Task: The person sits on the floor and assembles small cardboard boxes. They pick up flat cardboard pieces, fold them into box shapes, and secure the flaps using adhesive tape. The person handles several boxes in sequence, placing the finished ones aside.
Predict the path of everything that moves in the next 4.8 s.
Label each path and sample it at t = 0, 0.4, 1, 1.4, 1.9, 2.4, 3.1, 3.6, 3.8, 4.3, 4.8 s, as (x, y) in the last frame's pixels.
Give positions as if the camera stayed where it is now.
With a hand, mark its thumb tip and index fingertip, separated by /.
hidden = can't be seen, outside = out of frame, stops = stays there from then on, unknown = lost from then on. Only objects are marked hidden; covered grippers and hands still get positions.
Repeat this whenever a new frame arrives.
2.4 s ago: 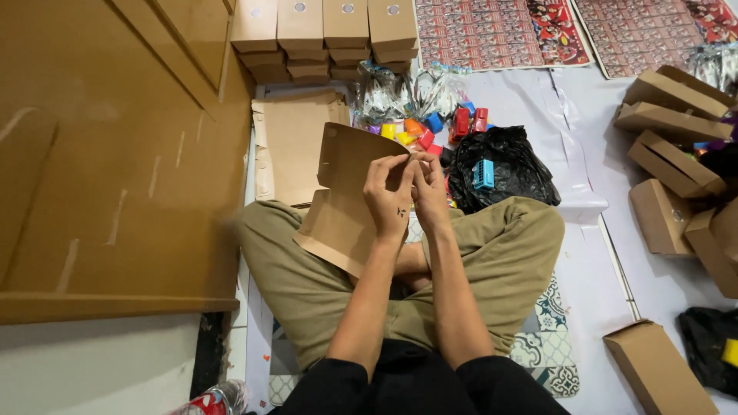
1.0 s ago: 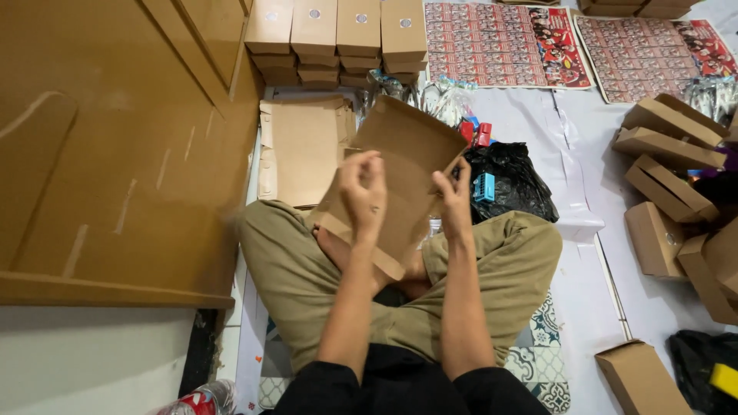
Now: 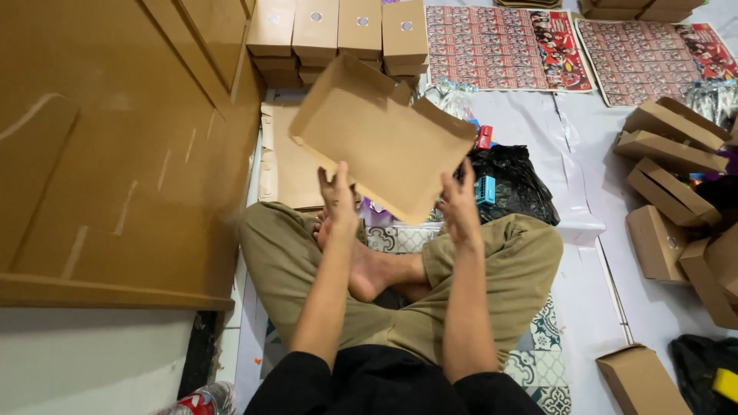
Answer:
brown cardboard clamshell box blank: (381, 141) (390, 153) (399, 207) (400, 214) (405, 185) (393, 168) (391, 170) (398, 178) (398, 180) (401, 183) (405, 190)
left hand: (345, 161)/(321, 168) (346, 162)/(310, 155) (357, 194)/(355, 171) (367, 178)/(368, 169) (350, 180)/(354, 162) (360, 187)/(332, 152) (359, 184)/(356, 163) (364, 183)/(350, 162) (366, 185)/(355, 166) (377, 190)/(365, 172) (375, 185)/(367, 178)
right hand: (444, 174)/(466, 161) (439, 179)/(445, 167) (445, 192)/(444, 175) (460, 191)/(469, 177) (479, 167)/(511, 149) (444, 176)/(452, 166) (427, 192)/(437, 150) (426, 187)/(433, 166) (428, 184)/(433, 170) (435, 179)/(436, 172) (443, 178)/(444, 177)

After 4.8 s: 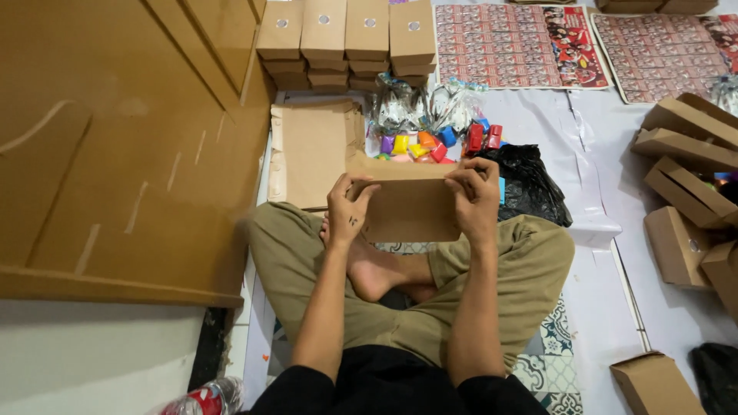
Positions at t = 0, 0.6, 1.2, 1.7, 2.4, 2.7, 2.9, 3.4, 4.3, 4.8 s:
brown cardboard clamshell box blank: (411, 190) (424, 193) (436, 207) (418, 128) (399, 124) (408, 120) (419, 124) (430, 144) (446, 135) (442, 119)
left hand: (381, 185)/(373, 178) (375, 188)/(373, 165) (382, 198)/(375, 185) (377, 142)/(370, 131) (373, 142)/(371, 138) (375, 141)/(374, 138) (378, 146)/(377, 146) (386, 152)/(385, 152) (399, 140)/(398, 141) (405, 110)/(402, 117)
right hand: (449, 177)/(449, 177) (470, 178)/(488, 158) (407, 179)/(403, 171) (402, 121)/(397, 117) (386, 132)/(393, 128) (395, 133)/(393, 132) (394, 141)/(391, 138) (400, 154)/(398, 151) (407, 144)/(406, 144) (411, 117)/(409, 116)

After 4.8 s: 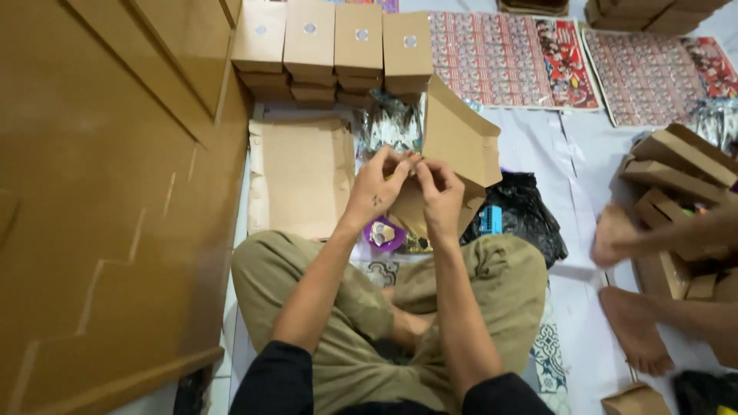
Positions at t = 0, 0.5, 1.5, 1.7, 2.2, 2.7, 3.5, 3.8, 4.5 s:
brown cardboard clamshell box blank: (453, 171) (433, 154) (430, 160) stops
left hand: (415, 162)/(409, 165) (392, 169)/(389, 174) (384, 174)/(381, 176) stops
right hand: (418, 164)/(415, 163) (399, 168)/(396, 169) (396, 172)/(391, 172) stops

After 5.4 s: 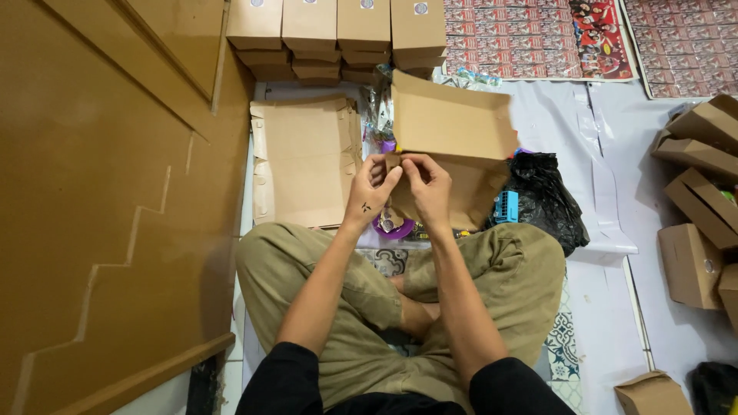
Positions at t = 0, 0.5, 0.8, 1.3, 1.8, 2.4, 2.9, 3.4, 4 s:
brown cardboard clamshell box blank: (452, 156) (434, 157) (435, 160) (438, 157) (438, 154) (425, 170) (426, 172) (421, 173) (421, 167)
left hand: (401, 168)/(396, 160) (376, 157)/(370, 156) (382, 160)/(371, 157) (378, 158)/(374, 150) (377, 156)/(370, 145) (385, 170)/(381, 158) (381, 166)/(382, 163) (378, 163)/(382, 160) (378, 159)/(386, 156)
right hand: (404, 160)/(401, 156) (458, 170)/(496, 156) (474, 173)/(510, 147) (467, 171)/(510, 144) (462, 168)/(516, 147) (387, 167)/(388, 165) (389, 170)/(389, 167) (386, 168)/(387, 166) (384, 166)/(384, 164)

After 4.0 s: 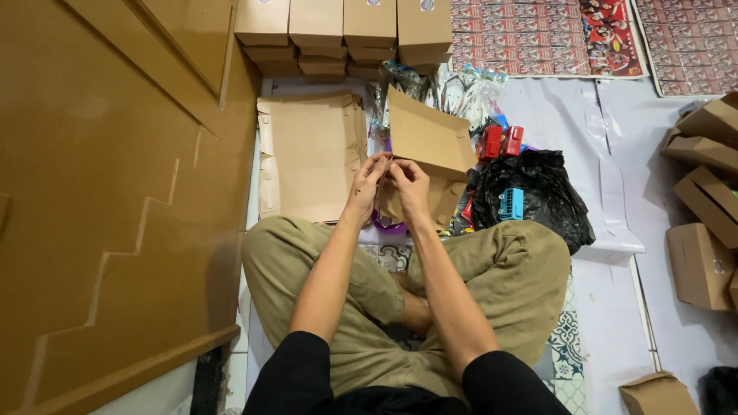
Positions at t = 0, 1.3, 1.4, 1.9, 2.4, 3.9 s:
brown cardboard clamshell box blank: (428, 164) (423, 151) (422, 151) (417, 147) (407, 140) (369, 177)
left hand: (385, 156)/(392, 153) (375, 161)/(378, 155) (373, 161)/(376, 155) (370, 159)/(372, 150) (365, 148)/(363, 137) (401, 164)/(400, 163)
right hand: (390, 163)/(391, 161) (373, 165)/(379, 160) (377, 164)/(383, 157) (370, 166)/(374, 158) (436, 164)/(448, 146) (410, 191)/(406, 175)

